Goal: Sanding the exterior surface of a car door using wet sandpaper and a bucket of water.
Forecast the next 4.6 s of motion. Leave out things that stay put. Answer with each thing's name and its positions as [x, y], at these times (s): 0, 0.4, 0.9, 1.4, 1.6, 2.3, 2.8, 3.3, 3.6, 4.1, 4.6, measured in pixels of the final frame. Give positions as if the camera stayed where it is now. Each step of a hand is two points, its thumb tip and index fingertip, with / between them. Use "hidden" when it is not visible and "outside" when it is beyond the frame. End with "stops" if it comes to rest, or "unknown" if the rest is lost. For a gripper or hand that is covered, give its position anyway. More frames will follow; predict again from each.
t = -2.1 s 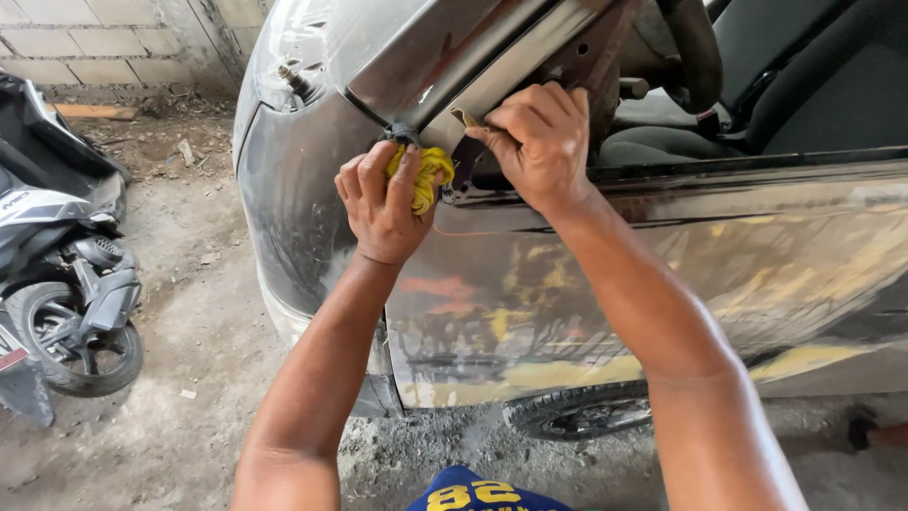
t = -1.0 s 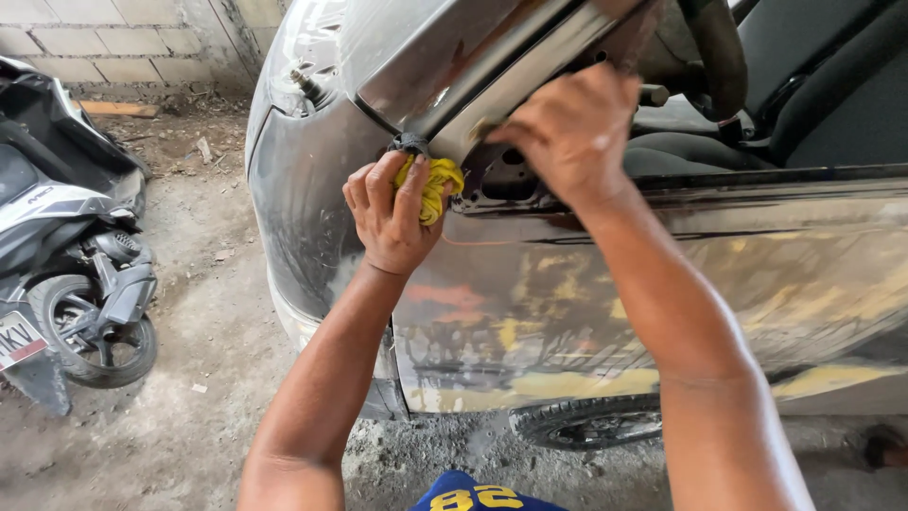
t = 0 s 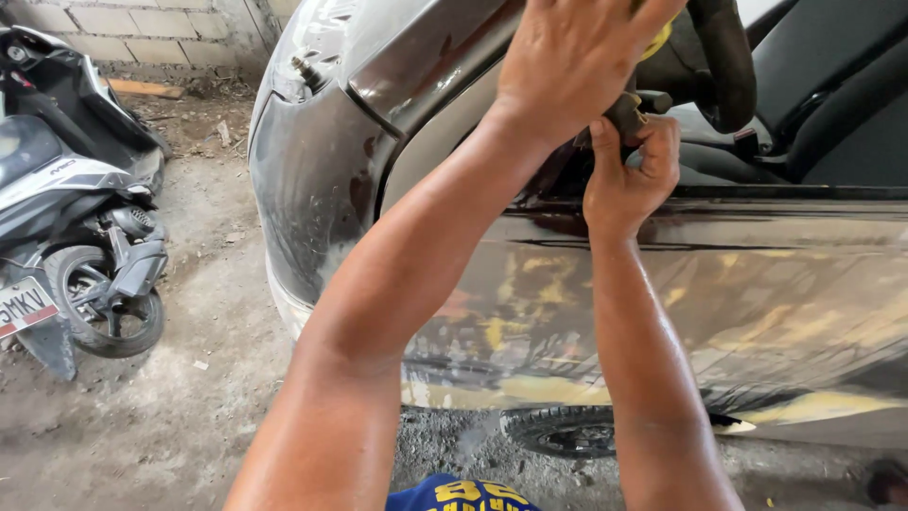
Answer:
crumpled yellow rag: [654, 38] [443, 194] [486, 291] [478, 282] [474, 270] [578, 163] [573, 161] [562, 171] [560, 172] [552, 172] [552, 177]
folded dark sandpaper piece: [624, 116] [610, 119] [490, 226] [469, 229] [457, 219] [460, 136] [460, 140] [484, 112] [459, 142] [453, 147] [456, 150]
left hand: [617, 39]/outside [454, 216]/[454, 186] [490, 253]/[486, 226] [464, 235]/[451, 255] [448, 228]/[443, 232] [457, 134]/[443, 137] [463, 130]/[441, 138] [488, 110]/[461, 123] [461, 132]/[435, 143] [450, 135]/[424, 152] [455, 140]/[429, 155]
right hand: [595, 118]/[625, 140] [599, 122]/[615, 128] [486, 237]/[486, 222] [478, 273]/[501, 220] [457, 284]/[472, 235] [558, 158]/[592, 138] [553, 163]/[592, 137] [517, 178]/[582, 143] [514, 180]/[581, 142] [504, 186]/[572, 147] [505, 190]/[572, 150]

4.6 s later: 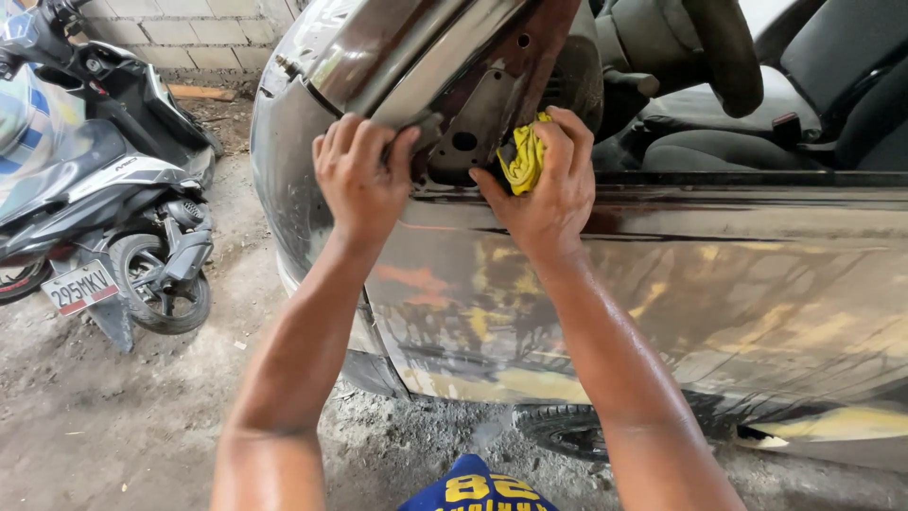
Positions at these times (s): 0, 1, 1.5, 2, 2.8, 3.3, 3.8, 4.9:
crumpled yellow rag: [522, 156] [504, 72] [433, 85] [389, 228] [603, 157] [600, 162] [597, 164] [574, 177]
folded dark sandpaper piece: [423, 131] [381, 100] [309, 112] [319, 139] [417, 144] [418, 177] [427, 138] [439, 159]
left hand: [422, 120]/[396, 135] [366, 97]/[354, 122] [294, 111]/[288, 137] [306, 139]/[297, 161] [417, 147]/[400, 156] [415, 166]/[403, 177] [418, 143]/[403, 159] [437, 159]/[419, 175]
right hand: [479, 171]/[536, 127] [483, 60]/[508, 34] [435, 82]/[434, 61] [392, 228]/[381, 210] [593, 160]/[607, 138] [585, 161]/[606, 139] [583, 162]/[602, 141] [561, 178]/[577, 150]

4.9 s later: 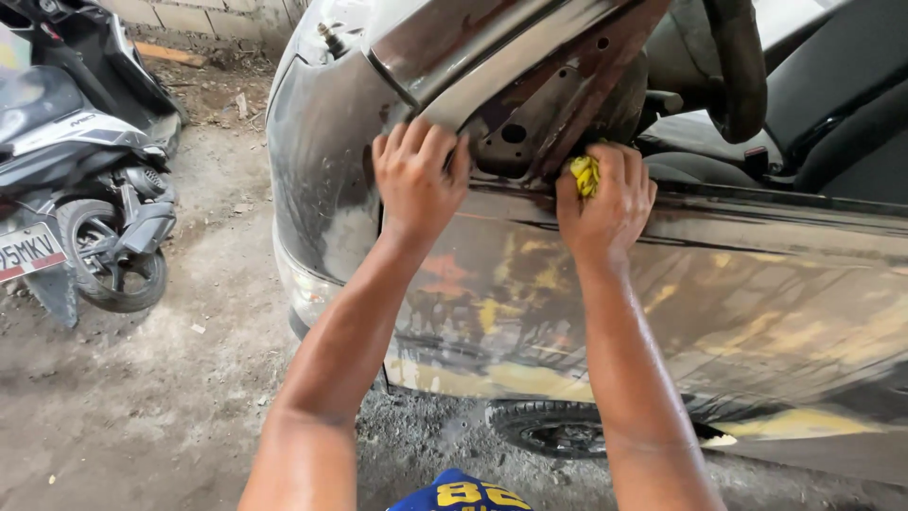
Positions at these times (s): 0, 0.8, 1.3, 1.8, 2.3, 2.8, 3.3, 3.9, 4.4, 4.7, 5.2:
crumpled yellow rag: [585, 175] [586, 173] [585, 166] [581, 170] [585, 174] [581, 173] [585, 172] [587, 164] [445, 195] [453, 169] [612, 198]
folded dark sandpaper piece: [465, 142] [457, 150] [458, 142] [469, 125] [456, 154] [478, 120] [455, 158] [409, 224] [401, 226] [414, 234] [399, 228]
left hand: [462, 142]/[444, 155] [458, 145]/[441, 158] [454, 143]/[438, 156] [462, 128]/[445, 144] [454, 146]/[440, 163] [467, 127]/[452, 144] [456, 148]/[443, 166] [410, 222]/[393, 237] [397, 229]/[382, 243] [409, 235]/[394, 246] [400, 224]/[382, 213]
right hand: [571, 175]/[591, 150] [571, 170]/[592, 144] [567, 167]/[589, 145] [565, 172]/[588, 145] [567, 172]/[592, 147] [567, 176]/[590, 147] [569, 174]/[592, 147] [563, 174]/[593, 155] [445, 214]/[442, 181] [449, 188]/[447, 157] [578, 211]/[602, 191]

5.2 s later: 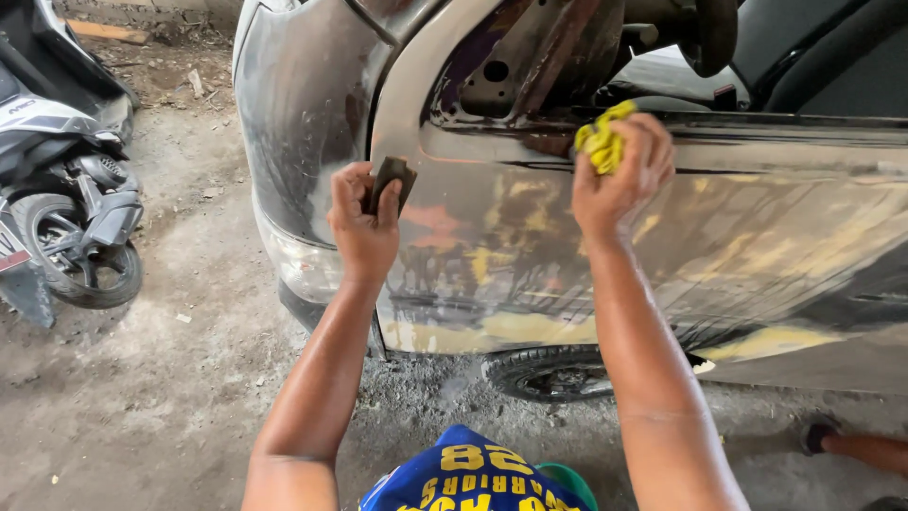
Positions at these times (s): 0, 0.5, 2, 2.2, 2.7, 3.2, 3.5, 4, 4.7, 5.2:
crumpled yellow rag: [603, 139] [431, 139] [519, 157] [514, 157] [518, 156] [486, 152] [469, 147] [396, 244] [508, 137] [504, 144]
folded dark sandpaper piece: [392, 186] [363, 190] [425, 119] [432, 145] [414, 179] [412, 191] [396, 217] [384, 272] [401, 214] [400, 218]
left hand: [393, 182]/[374, 172] [390, 190]/[362, 186] [420, 150]/[427, 131] [424, 162]/[435, 137] [404, 195]/[415, 175] [398, 205]/[408, 188] [392, 231]/[399, 214] [379, 283]/[381, 272] [403, 216]/[403, 208] [397, 221]/[399, 206]
right hand: [570, 156]/[594, 132] [422, 164]/[430, 127] [508, 178]/[508, 148] [506, 180]/[506, 151] [502, 176]/[511, 148] [472, 169]/[475, 143] [456, 164]/[455, 140] [421, 260]/[394, 247] [499, 156]/[496, 136] [495, 161]/[494, 142]

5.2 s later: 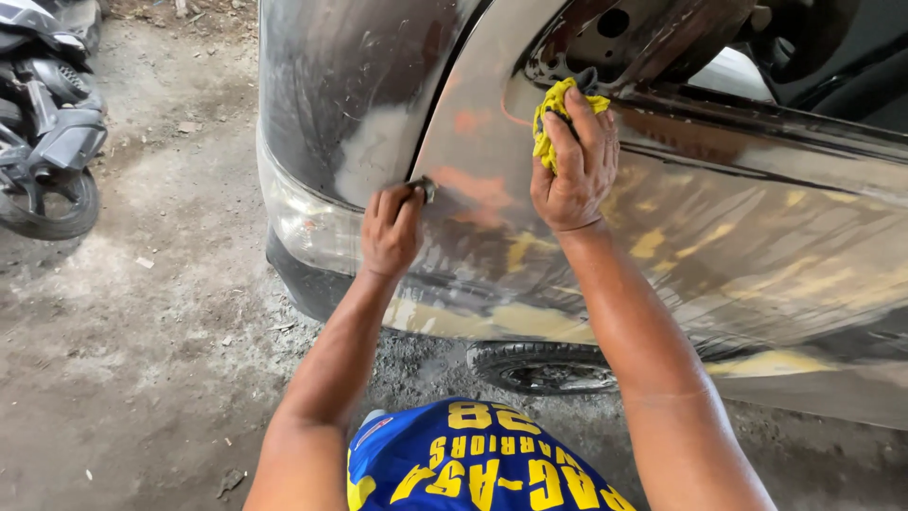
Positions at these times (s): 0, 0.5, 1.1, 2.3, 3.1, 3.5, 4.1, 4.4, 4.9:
crumpled yellow rag: [559, 121] [560, 120] [558, 119] [465, 164] [679, 171] [761, 208] [666, 219] [581, 274] [545, 320]
folded dark sandpaper piece: [421, 190] [419, 212] [428, 233] [416, 236] [529, 111] [523, 105] [571, 176] [513, 244] [538, 278]
left hand: [417, 194]/[423, 177] [412, 218]/[419, 205] [420, 246]/[429, 233] [405, 248]/[415, 238] [524, 147]/[545, 119] [527, 138]/[544, 114] [552, 193]/[569, 178] [514, 246]/[516, 238] [524, 279]/[525, 271]
right hand: [543, 140]/[550, 116] [544, 139]/[551, 116] [544, 138]/[550, 113] [470, 196]/[455, 171] [650, 189]/[689, 160] [721, 215]/[767, 201] [639, 231]/[667, 209] [583, 277]/[582, 259] [543, 284]/[543, 284]

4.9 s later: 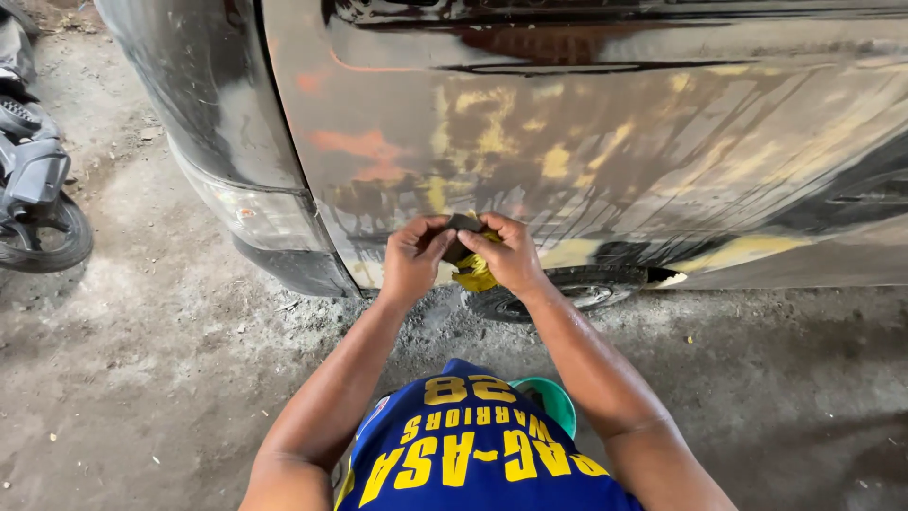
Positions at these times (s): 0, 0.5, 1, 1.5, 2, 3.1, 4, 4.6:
crumpled yellow rag: [475, 271] [466, 268] [436, 263] [394, 247] [366, 231] [432, 82] [501, 71] [376, 90]
folded dark sandpaper piece: [463, 230] [458, 225] [458, 206] [414, 101] [402, 154] [586, 90] [678, 19] [475, 47]
left hand: [449, 234]/[451, 225] [448, 243]/[438, 220] [441, 264]/[438, 237] [396, 247]/[388, 225] [369, 229]/[356, 211] [448, 72]/[433, 30] [488, 90]/[505, 43] [382, 102]/[373, 66]
right hand: [464, 235]/[468, 235] [464, 230]/[460, 218] [466, 209]/[468, 203] [425, 115]/[411, 96] [423, 161]/[403, 147] [570, 113]/[568, 94] [682, 40]/[686, 22] [490, 55]/[481, 36]

